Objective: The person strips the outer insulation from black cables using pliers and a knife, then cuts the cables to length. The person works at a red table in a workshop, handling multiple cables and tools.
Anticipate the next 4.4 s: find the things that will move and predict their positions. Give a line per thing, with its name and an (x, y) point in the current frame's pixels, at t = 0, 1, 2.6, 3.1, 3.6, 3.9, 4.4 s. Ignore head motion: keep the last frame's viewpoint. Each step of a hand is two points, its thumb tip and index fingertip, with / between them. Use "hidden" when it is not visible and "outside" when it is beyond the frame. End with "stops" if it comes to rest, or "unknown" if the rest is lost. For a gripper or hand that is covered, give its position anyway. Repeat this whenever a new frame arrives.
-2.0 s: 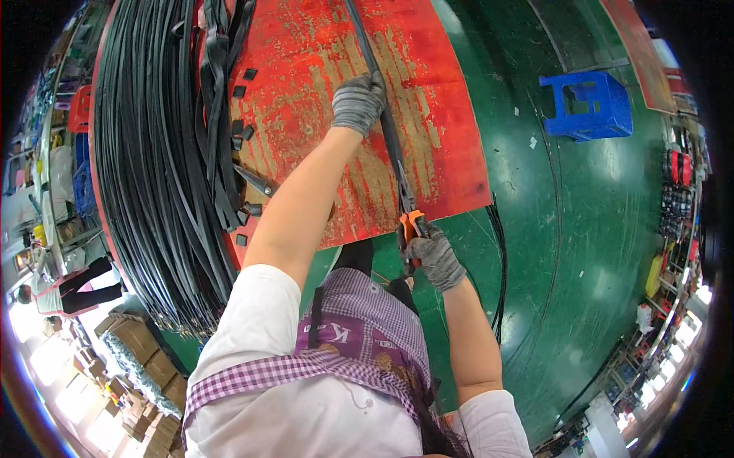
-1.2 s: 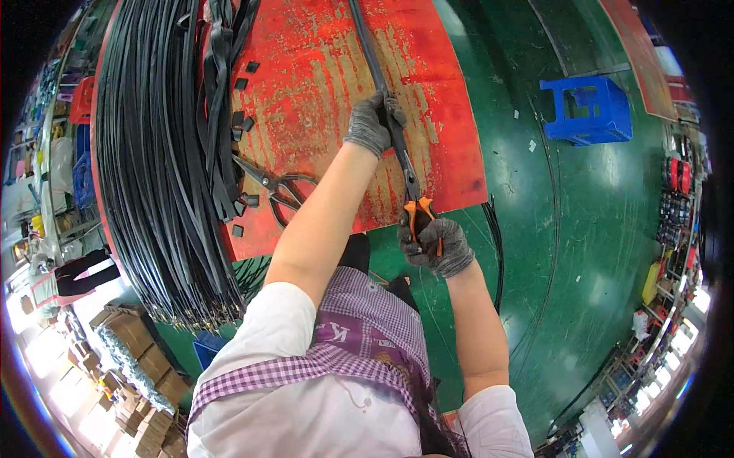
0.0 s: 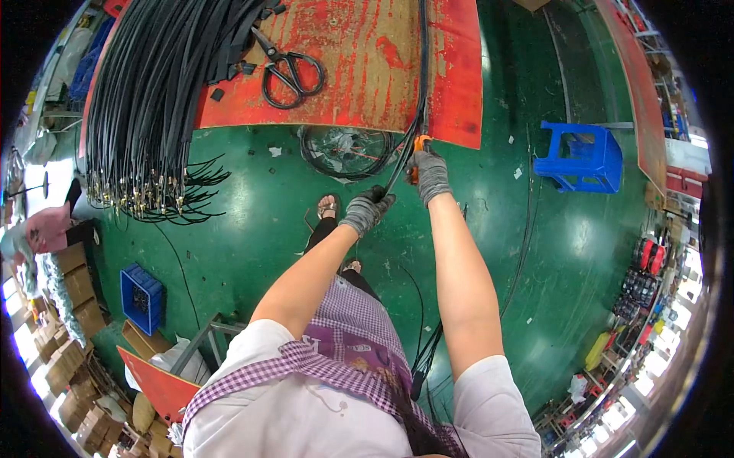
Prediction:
orange-handled pliers: (421, 141) (416, 146) (412, 144) (404, 137) (409, 137) stops
long black sleeved cable: (423, 80) (425, 43) (420, 21) (416, 17) (409, 58) (415, 57) (408, 60)
left hand: (393, 196)/(385, 191) (408, 229)/(402, 226) (354, 253)/(354, 245) (381, 203)/(382, 207) (357, 245)/(356, 245) (374, 219)/(372, 213) (354, 252)/(353, 253)
right hand: (413, 153)/(412, 155) (407, 158)/(409, 161) (400, 148)/(391, 155) (398, 147)/(396, 153) (401, 150)/(400, 155) stops

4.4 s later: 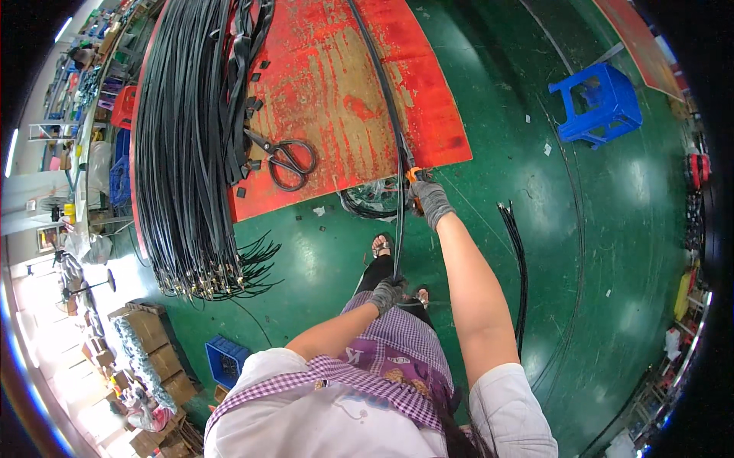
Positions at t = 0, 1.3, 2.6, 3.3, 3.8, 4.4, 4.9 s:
orange-handled pliers: (414, 173) (419, 172) (419, 171) (417, 171) (419, 170) (416, 176) (402, 159)
long black sleeved cable: (389, 101) (401, 118) (398, 115) (395, 110) (396, 105) (373, 42) (338, 9)
left hand: (406, 285)/(405, 285) (409, 263)/(408, 260) (401, 212)/(398, 208) (400, 241)/(401, 239) (381, 210)/(383, 203) (401, 145)/(402, 149) (388, 144)/(392, 153)
right hand: (412, 186)/(413, 191) (417, 185)/(418, 188) (415, 184)/(416, 186) (414, 185)/(416, 186) (416, 184)/(418, 186) (414, 181)/(414, 183) (401, 175)/(403, 171)

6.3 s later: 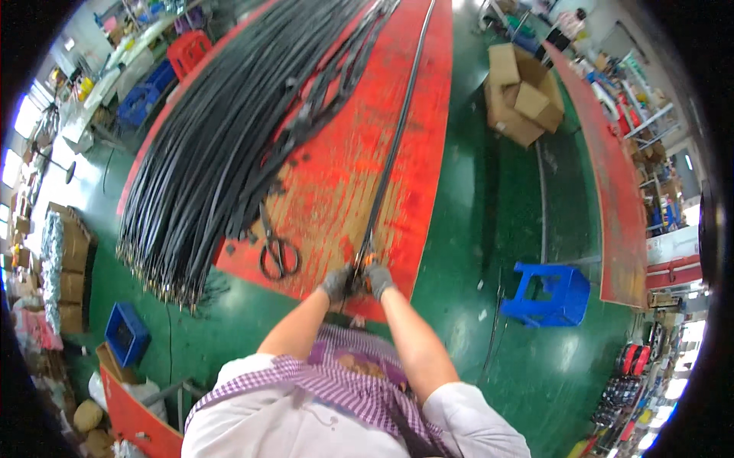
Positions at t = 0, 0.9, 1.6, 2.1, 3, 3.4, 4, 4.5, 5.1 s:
long black sleeved cable: (400, 132) (397, 124) (384, 172) (380, 173) (391, 119) stops
left hand: (354, 273)/(360, 271) (357, 260)/(360, 257) (347, 280)/(352, 281) stops

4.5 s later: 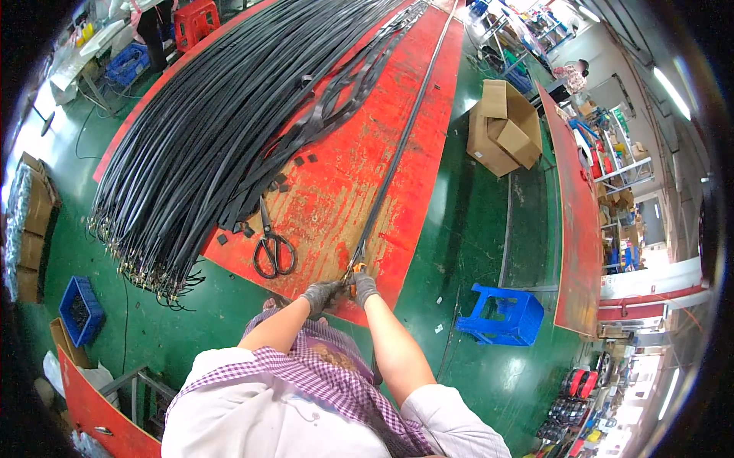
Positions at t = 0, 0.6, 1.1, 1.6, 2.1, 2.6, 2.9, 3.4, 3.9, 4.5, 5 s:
long black sleeved cable: (405, 137) (403, 136) (406, 136) (407, 135) (406, 134) (404, 138) (391, 169) (393, 169) (410, 135) (409, 139) (404, 139)

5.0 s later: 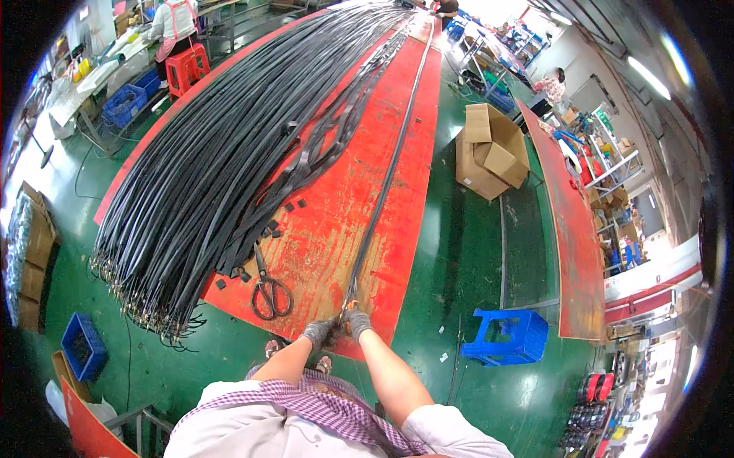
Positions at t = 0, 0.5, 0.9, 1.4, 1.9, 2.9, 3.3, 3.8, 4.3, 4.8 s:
orange-handled pliers: (352, 305) (364, 308) (326, 264) stops
large black scissors: (268, 287) (268, 287) (268, 287) (277, 284) (342, 352) (339, 354) (339, 353) (345, 341) stops
long black sleeved cable: (389, 177) (378, 196) (373, 218) (371, 246) (364, 257) (355, 276) (359, 267) (360, 265) (361, 259) (360, 257)
left hand: (335, 319)/(339, 327) (338, 321)/(341, 329) (343, 343)/(345, 345) (330, 356)/(333, 358) (323, 356)/(327, 355) (330, 382)/(333, 382) (329, 378)/(333, 380) (325, 367)/(329, 367) (329, 366)/(331, 364) (334, 368)/(338, 367)
right hand: (346, 311)/(345, 315) (355, 314)/(353, 313) (311, 284)/(327, 272) (275, 311)/(288, 293) (337, 350)/(338, 354) (339, 338)/(335, 349) (340, 336)/(336, 348) (347, 324)/(342, 335) stops

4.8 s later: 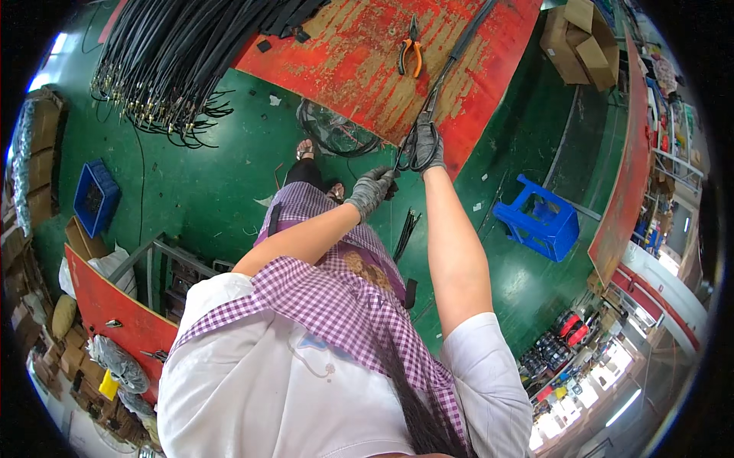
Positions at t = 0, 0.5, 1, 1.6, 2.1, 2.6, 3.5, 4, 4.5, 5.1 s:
large black scissors: (422, 132) (419, 133) (422, 135) (423, 134) (427, 124) (430, 120) (429, 120) (429, 118) (434, 120) (438, 190)
long black sleeved cable: (461, 46) (466, 26) (471, 26) (471, 28) (471, 24) (476, 17) (490, 5) (469, 31) stops
left hand: (393, 172)/(397, 173) (393, 172)/(399, 173) (388, 168)/(392, 170) (398, 174)/(403, 175) (395, 171)/(401, 175) (397, 168)/(401, 170) (401, 163)/(406, 166) (404, 161)/(407, 160) (407, 160)/(410, 162) (398, 153)/(401, 160)
right hand: (424, 114)/(414, 129) (418, 121)/(411, 127) (420, 119)/(415, 132) (422, 118)/(416, 132) (426, 109)/(419, 123) (429, 103)/(423, 117) (426, 106)/(422, 114) (426, 102)/(421, 114) (430, 111)/(425, 119) (423, 193)/(429, 182)

